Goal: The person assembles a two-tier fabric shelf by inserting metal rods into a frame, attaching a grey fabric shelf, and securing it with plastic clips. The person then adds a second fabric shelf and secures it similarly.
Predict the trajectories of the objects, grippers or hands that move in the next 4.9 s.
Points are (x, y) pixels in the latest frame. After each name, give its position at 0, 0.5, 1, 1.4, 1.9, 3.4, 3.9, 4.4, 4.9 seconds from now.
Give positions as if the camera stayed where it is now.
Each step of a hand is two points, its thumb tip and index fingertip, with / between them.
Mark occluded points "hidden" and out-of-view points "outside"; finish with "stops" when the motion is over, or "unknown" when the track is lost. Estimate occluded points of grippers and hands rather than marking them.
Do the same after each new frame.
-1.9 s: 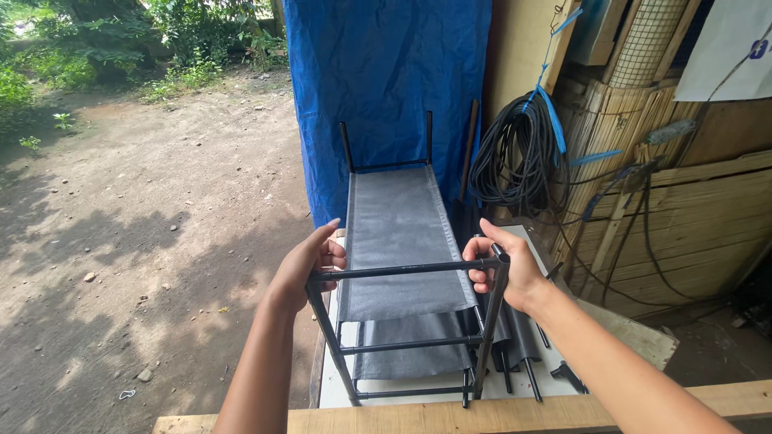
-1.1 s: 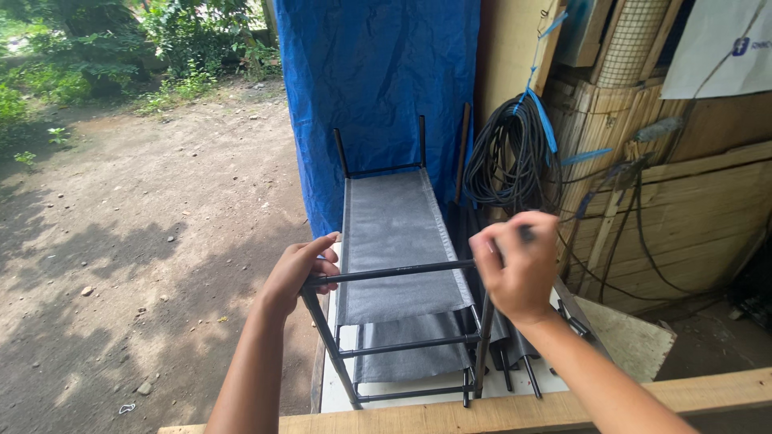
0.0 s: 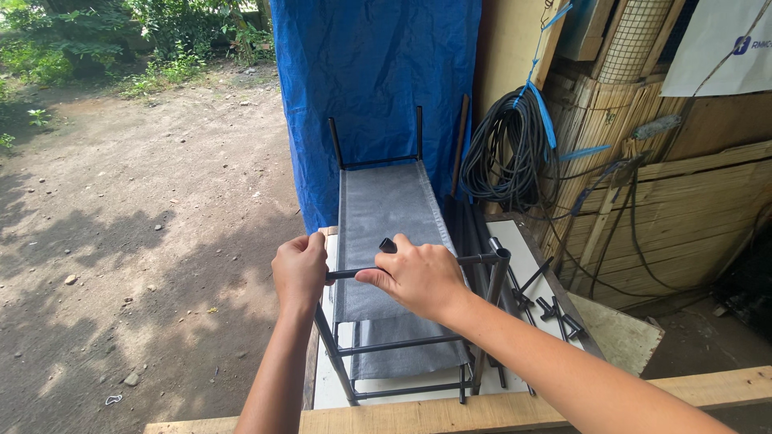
black tube rack with grey fabric shelves: (396, 277) (392, 281) (395, 279) (396, 279) (389, 278) (400, 269) (398, 273) (404, 266) (410, 260)
grey fabric shelf panel with two rods: (476, 259) (476, 259) (476, 259) (476, 259) (476, 259) (476, 259) (476, 259) (476, 259) (502, 220)
black plastic connector: (390, 247) (387, 251) (389, 251) (389, 250) hidden (471, 229) (546, 225) hidden hidden
left hand: (317, 234)/(326, 257) (315, 237)/(325, 261) (315, 236)/(326, 259) (317, 239)/(326, 261) (334, 226)/(321, 246) (426, 236)/(411, 270) (463, 264)/(425, 277) (464, 258)/(424, 274) (468, 254)/(428, 270)
right hand: (357, 281)/(390, 277) (357, 285)/(383, 283) (356, 281)/(389, 271) (358, 283)/(382, 274) (474, 202)/(478, 206) (444, 269)/(468, 255) (515, 232)/(514, 232) (487, 312)/(502, 307) (451, 302)/(479, 288)

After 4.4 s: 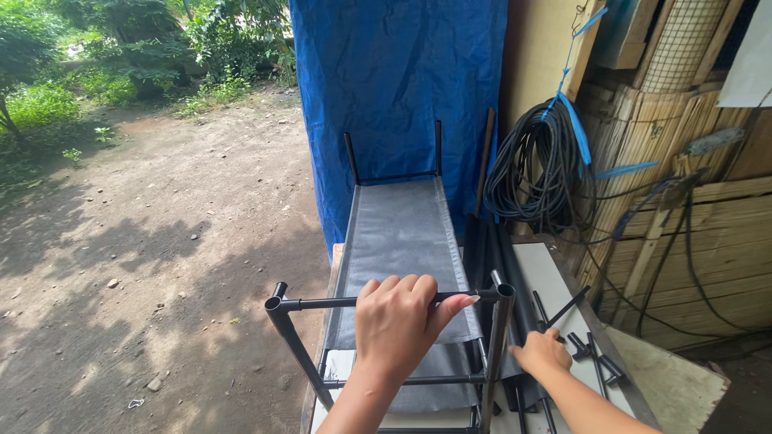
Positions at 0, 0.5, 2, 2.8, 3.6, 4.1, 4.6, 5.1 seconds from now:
black tube rack with grey fabric shelves: (401, 301) (407, 295) (402, 295) (410, 301) (416, 315) stops
grey fabric shelf panel with two rods: (501, 301) (492, 297) (508, 269) (497, 273) (469, 197) (368, 234) (366, 238) (365, 231)
black plastic connector: hidden hidden (540, 293) (553, 286) (539, 187) (453, 234) (476, 228) (491, 218)
left hand: (470, 298)/(422, 314) (476, 293)/(427, 310) (418, 293)/(370, 316) (481, 293)/(432, 306) (468, 228)/(430, 239) (431, 200)/(430, 228) (429, 221)/(433, 230) (405, 219)/(411, 227)
right hand: (510, 349)/(529, 344) (468, 336)/(501, 321) (505, 305)/(522, 288) (518, 301)/(534, 285) (520, 220)/(524, 198) (431, 248)/(432, 234) (462, 244)/(467, 223) (457, 245)/(477, 210)

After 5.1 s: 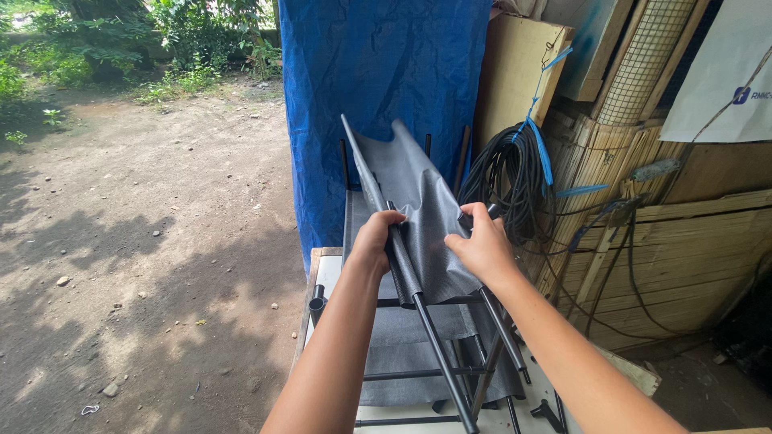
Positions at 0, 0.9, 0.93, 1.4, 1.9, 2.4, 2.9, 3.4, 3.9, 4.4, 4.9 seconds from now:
grey fabric shelf panel with two rods: (416, 211) (400, 229) (399, 229) (398, 245) (413, 245) (398, 244) (394, 244) (394, 249) (394, 250) (390, 264) (385, 245)
black plastic connector: (479, 217) hidden hidden hidden (424, 194) (538, 264) (541, 301) (544, 330) (520, 303) (479, 255) hidden
black metal rod: hidden (396, 229) (397, 229) (414, 239) (438, 221) (539, 286) (535, 336) (527, 335) (527, 356) hidden hidden
left hand: (402, 214)/(406, 222) (388, 205)/(405, 216) (388, 204)/(405, 215) (388, 200)/(409, 216) (393, 209)/(400, 225) (374, 223)/(373, 235) (364, 204)/(368, 216) (364, 206)/(368, 219) (365, 205)/(365, 217) (362, 234)/(359, 242) (365, 225)/(366, 229)
right hand: (449, 240)/(467, 209) (395, 225)/(403, 215) (393, 222)/(396, 219) (394, 207)/(390, 217) (420, 208)/(420, 209) (526, 277)/(529, 266) (533, 341)/(540, 327) (516, 338)/(533, 328) (525, 335)/(537, 325) (462, 227)/(470, 259) (418, 250)/(415, 261)

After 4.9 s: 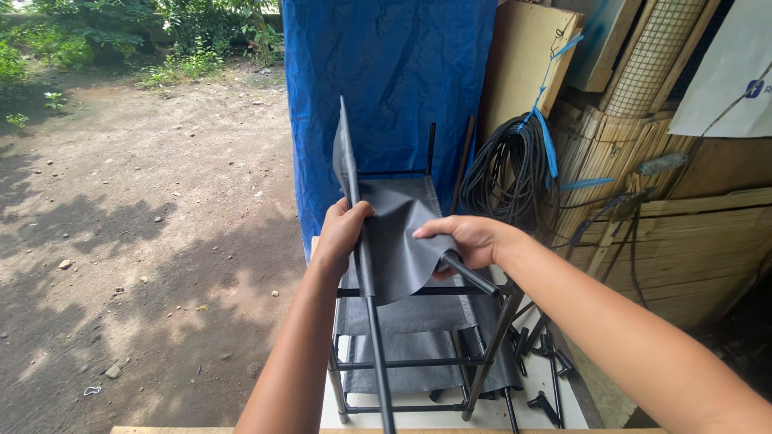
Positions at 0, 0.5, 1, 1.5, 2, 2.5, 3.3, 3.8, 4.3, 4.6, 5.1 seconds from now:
grey fabric shelf panel with two rods: (388, 229) (406, 194) (421, 155) (421, 155) (439, 176) (441, 176) (434, 199) (440, 210) (437, 216) (442, 213) (443, 203)
left hand: (369, 209)/(370, 213) (355, 200)/(356, 206) (367, 197)/(362, 201) (360, 199)/(353, 185) (376, 232)/(371, 236) (496, 208)/(487, 228) (492, 239)/(493, 243) (493, 246)/(494, 253) (493, 243)/(490, 257) stops
right hand: (421, 234)/(418, 245) (481, 170)/(462, 209) (480, 154)/(474, 169) (473, 162)/(467, 173) (475, 181)/(471, 193) (480, 184)/(480, 197) (471, 191)/(466, 197) (540, 270)/(523, 273) (531, 257)/(500, 257) (528, 259)/(499, 256) (517, 260)/(498, 270)

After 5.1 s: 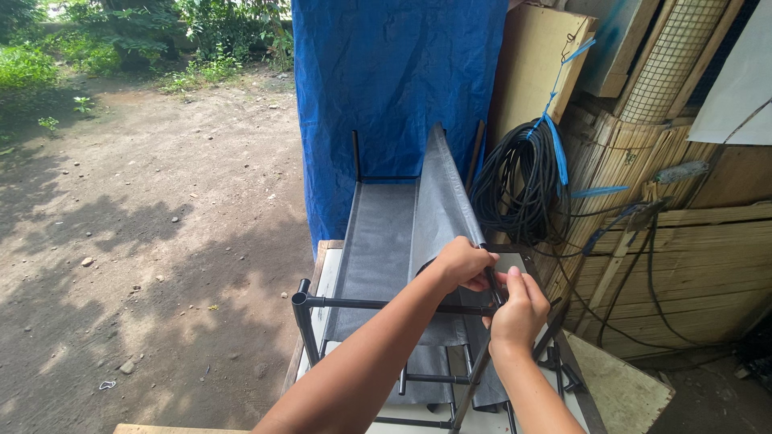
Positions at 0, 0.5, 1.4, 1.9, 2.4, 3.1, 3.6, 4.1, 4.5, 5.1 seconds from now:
grey fabric shelf panel with two rods: (444, 211) (442, 210) (438, 202) (445, 191) (443, 196) (442, 196) (441, 190) (430, 177) (431, 176) (438, 169)
black plastic connector: hidden hidden (476, 297) (474, 295) (470, 300) (477, 295) hidden hidden hidden (422, 250)
left hand: (496, 255)/(489, 269) (493, 249)/(494, 258) (470, 223)/(476, 221) (475, 222)/(481, 222) (467, 219)/(473, 227) (435, 256)/(431, 265) (419, 228)/(422, 242) (424, 189)/(424, 201) (432, 182)/(429, 191) (408, 188)/(401, 198)
right hand: (515, 273)/(495, 282) (495, 270)/(482, 272) (504, 266)/(472, 274) (499, 263)/(470, 284) (492, 264)/(469, 287) (487, 272)/(479, 287) (492, 274)/(478, 287) (449, 236)/(452, 235) (402, 254)/(441, 253) (403, 223)/(406, 239)

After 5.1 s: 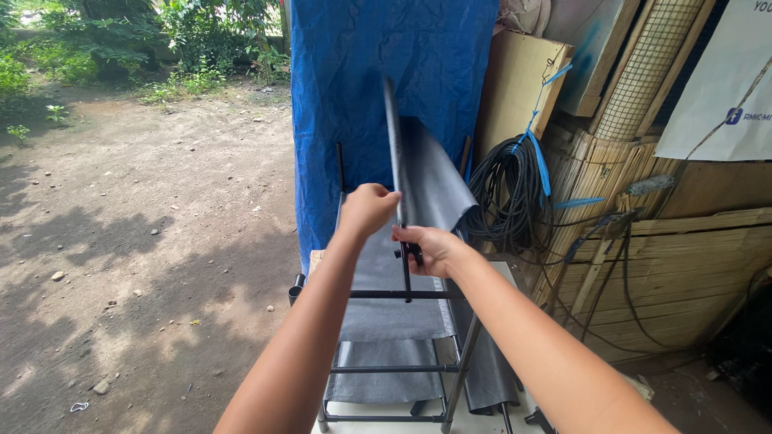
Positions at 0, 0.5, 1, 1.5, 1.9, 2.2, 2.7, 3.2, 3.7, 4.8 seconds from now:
grey fabric shelf panel with two rods: (425, 175) (412, 179) (410, 176) (400, 178) (394, 177) (394, 182) (391, 186) (389, 186) (381, 175) (373, 179)
black plastic connector: (411, 252) (384, 240) (361, 238) (355, 246) (355, 253) (360, 258) (372, 268) (376, 274) (385, 272) (383, 273)
left hand: (397, 193)/(390, 203) (306, 227)/(344, 259) (295, 238)/(353, 260) (307, 242)/(353, 266) (341, 250)/(360, 271) (339, 237)/(351, 251) (348, 231)/(358, 235) (346, 220)/(339, 237) (341, 214)/(343, 233) (338, 220)/(345, 238)
right hand: (393, 227)/(396, 242) (369, 213)/(373, 230) (348, 208)/(351, 227) (338, 214)/(343, 235) (332, 228)/(337, 247) (335, 231)/(341, 247) (340, 302)/(364, 298) (336, 327)/(378, 317) (345, 324)/(386, 314) (342, 320)/(387, 314)

